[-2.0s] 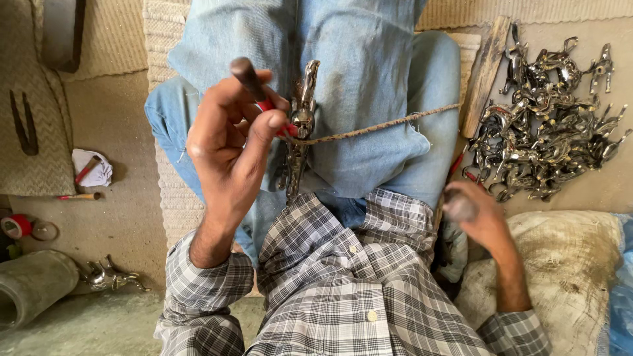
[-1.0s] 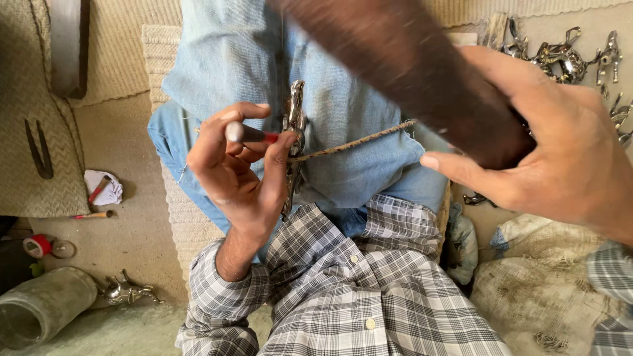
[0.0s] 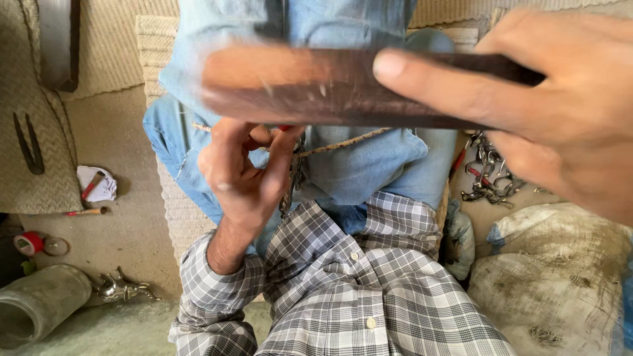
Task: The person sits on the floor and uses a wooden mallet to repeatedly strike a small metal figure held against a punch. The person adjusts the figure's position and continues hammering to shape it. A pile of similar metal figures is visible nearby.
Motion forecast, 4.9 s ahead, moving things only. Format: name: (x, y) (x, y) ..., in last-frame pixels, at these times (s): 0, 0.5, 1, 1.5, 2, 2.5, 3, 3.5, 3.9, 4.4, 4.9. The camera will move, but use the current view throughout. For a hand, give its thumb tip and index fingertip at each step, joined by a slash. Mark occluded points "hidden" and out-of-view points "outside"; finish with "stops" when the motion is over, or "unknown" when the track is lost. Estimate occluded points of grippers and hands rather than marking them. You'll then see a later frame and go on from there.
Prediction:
dark wooden mallet: (371, 87) (555, 56) (451, 78) (551, 101) (537, 109) (491, 106) (530, 65) (348, 83) (353, 117) (380, 123) (394, 102)
metal punch with red band: (283, 129) (301, 117) (327, 118) (353, 127) (369, 140) (288, 116) (275, 114) (284, 125) hidden hidden hidden
shiny metal horse figure: (295, 163) (295, 163) (295, 163) (295, 163) (295, 163) (295, 163) (289, 150) (289, 156) stops
left hand: (293, 123)/(264, 108) (305, 124)/(302, 90) (323, 133)/(331, 98) (320, 139)/(356, 112) (322, 149)/(370, 127) (318, 123)/(316, 91) (294, 125)/(261, 94) (299, 127)/(267, 112) (295, 139)/(252, 129) (289, 151)/(226, 137) (293, 146)/(290, 140)
right hand: (482, 112)/(398, 66) (508, 108)/(510, 77) (483, 143)/(480, 77) (501, 151)/(540, 120) (478, 167)/(527, 128) (472, 169)/(529, 115) (494, 130)/(511, 95) (463, 98)/(406, 67) (442, 112)/(421, 94) (499, 129)/(397, 117) (504, 144)/(471, 114)

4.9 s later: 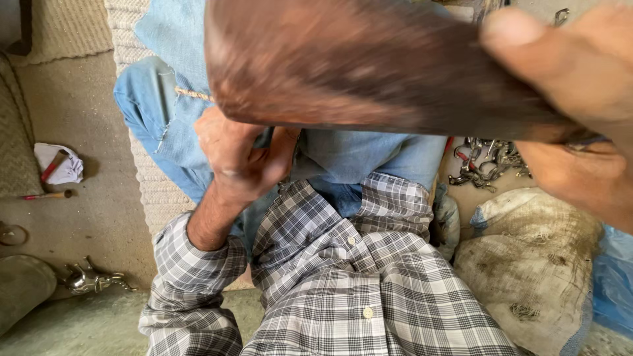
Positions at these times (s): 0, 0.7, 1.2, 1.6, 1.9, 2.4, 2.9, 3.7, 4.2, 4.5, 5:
dark wooden mallet: (396, 74) (329, 76) (349, 76) (430, 68) (541, 56) (396, 53) (387, 70) (415, 66) (479, 113) (479, 92) (512, 100)
metal punch with red band: hidden (276, 113) (259, 125) (285, 105) (286, 104) (287, 103) (293, 110) (301, 121) (334, 128) (262, 102) (272, 69)
shiny metal horse figure: (291, 122) (291, 122) (291, 122) (291, 122) (291, 122) (291, 122) (291, 122) (291, 122) (291, 122) (291, 122) (308, 118)
left hand: (284, 122)/(282, 114) (259, 133)/(268, 106) (280, 129)/(257, 105) (301, 108)/(286, 81) (303, 109)/(295, 88) (303, 111)/(290, 86) (297, 109)/(279, 98) (294, 115)/(299, 108) (294, 123)/(332, 108) (302, 102)/(291, 64) (324, 88)/(300, 37)
right hand: (505, 121)/(479, 86) (353, 172)/(347, 113) (350, 170)/(356, 105) (433, 132)/(482, 51) (492, 114)/(504, 68) (511, 105)/(460, 63) (458, 88)/(403, 32) (498, 114)/(501, 49) (466, 148)/(484, 116) (451, 169)/(517, 89) (452, 182)/(480, 135)

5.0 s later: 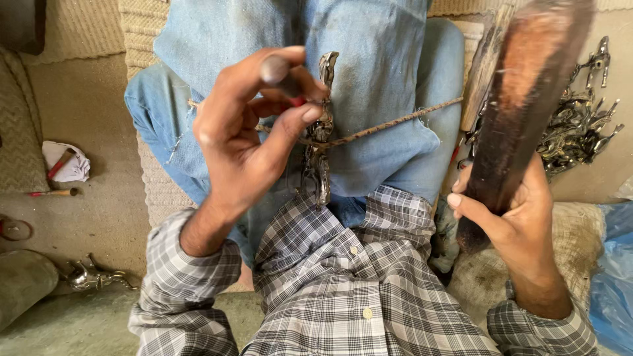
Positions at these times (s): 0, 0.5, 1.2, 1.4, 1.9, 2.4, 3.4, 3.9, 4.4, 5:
dark wooden mallet: (519, 119) (568, 100) (522, 81) (593, 48) outside (528, 38) (588, 112) (490, 117) (573, 190) (499, 166)
metal punch with red band: (286, 83) (374, 83) (366, 91) (352, 93) (331, 109) (303, 121) (370, 103) (396, 123) (408, 148) (404, 152)
left hand: (335, 102)/(315, 53) (364, 117)/(392, 48) (359, 115)/(370, 60) (349, 113)/(348, 69) (341, 121)/(337, 92) (328, 116)/(312, 106) (341, 118)/(367, 89) (361, 134)/(409, 103) (334, 120)/(416, 123) (336, 137)/(415, 127)
right hand: (456, 197)/(487, 151) (487, 178)/(556, 128) (588, 160)/(587, 149) (604, 127)/(600, 116) (592, 96)/(583, 73) (548, 106)/(537, 71) (524, 146)/(575, 101) (482, 159)/(548, 122) (490, 166)/(538, 158) (500, 161)/(555, 145)

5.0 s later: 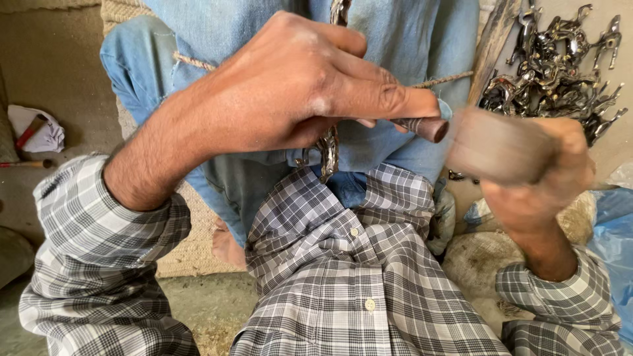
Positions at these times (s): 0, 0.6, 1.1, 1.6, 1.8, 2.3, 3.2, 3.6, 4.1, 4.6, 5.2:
dark wooden mallet: (504, 146) (612, 84) (545, 44) (438, 40) (432, 58) (626, 73) (536, 110) (485, 69) hidden hidden (468, 57)
metal punch with red band: (413, 125) (394, 90) (345, 75) (321, 92) (328, 90) (348, 87) (369, 97) (184, 99) (285, 88) (288, 71) (91, 37)
braided rope: (430, 83) (430, 83) (430, 83) (430, 83) (430, 83) (430, 83) (430, 83) (430, 83) (330, 92) (343, 70) outside
left hand: (338, 107)/(429, 95) (368, 98)/(401, 63) (352, 96)/(349, 54) (333, 91)/(320, 66) (332, 89)/(312, 61) (344, 89)/(359, 67) (324, 109)/(368, 90) (208, 93)/(181, 51) (276, 92)/(278, 79) (280, 76)/(280, 63) (116, 20)/(148, 39)
right hand: (505, 141)/(567, 124) (573, 127)/(570, 123) (579, 102)/(577, 91) (547, 83)/(514, 36) (547, 86)/(501, 17) (537, 116)/(601, 55) (473, 144)/(499, 117) (449, 119)/(495, 82) (432, 79)/(438, 48) outside (412, 76)/(407, 73)

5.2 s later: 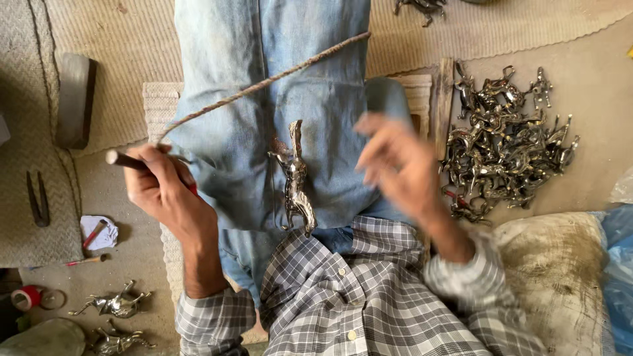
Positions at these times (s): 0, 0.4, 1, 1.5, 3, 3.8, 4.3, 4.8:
metal punch with red band: (143, 168) (218, 150) (214, 150) (206, 155) (206, 183) (212, 176) (215, 160) (210, 154)
shiny metal horse figure: (296, 178) (296, 180) (339, 204) (477, 114) hidden hidden hidden hidden
shiny metal horse figure: hidden hidden hidden hidden (419, 22) (399, 22) (416, 35) (355, 137)
braided rope: (259, 86) (266, 51) (266, 50) (264, 52) (258, 81) (263, 73) (267, 56) (269, 60)
left hand: (159, 154)/(179, 162) (235, 139)/(219, 143) (233, 140)/(217, 140) (225, 147)/(212, 152) (222, 172)/(209, 175) (226, 167)/(215, 171) (230, 147)/(218, 153) (223, 141)/(212, 148)
right hand: (365, 152)/(362, 151) (306, 224)/(303, 217) (364, 230)/(361, 229) (491, 147)/(490, 131) outside/(407, 16) (390, 19)/(396, 16) (431, 29)/(423, 29) (409, 167)/(398, 149)

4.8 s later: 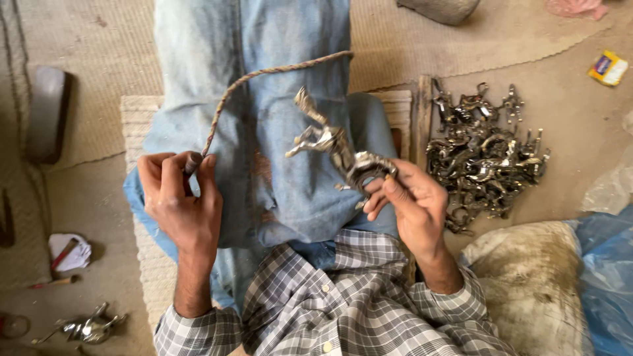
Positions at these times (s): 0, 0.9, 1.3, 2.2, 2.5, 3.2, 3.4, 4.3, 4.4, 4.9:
metal punch with red band: (191, 168) (202, 170) (186, 148) (217, 177) (230, 170) (181, 207) (154, 206) hidden hidden hidden
shiny metal horse figure: (338, 150) (259, 183) (254, 178) (254, 174) (258, 172) (260, 168) (260, 168) (261, 163) (261, 167) (247, 178)
braided rope: (252, 75) (282, 91) (256, 78) (271, 95) (271, 92) (280, 172) (284, 174) (293, 174) stops
left hand: (205, 155)/(193, 163) (220, 160)/(215, 158) (212, 142)/(204, 140) (230, 170)/(221, 168) (232, 170)/(229, 164) (185, 201)/(188, 192) (160, 191)/(165, 186) (260, 187)/(247, 174) (259, 194)/(247, 179) (191, 321)/(152, 340)
right hand: (391, 180)/(381, 163) (255, 241)/(238, 229) (242, 241)/(226, 223) (252, 241)/(246, 211) (267, 238)/(258, 207) (371, 127)/(365, 127) (397, 134)/(393, 122) (414, 123)/(406, 110) (418, 163)/(416, 141) (397, 193)/(399, 171)

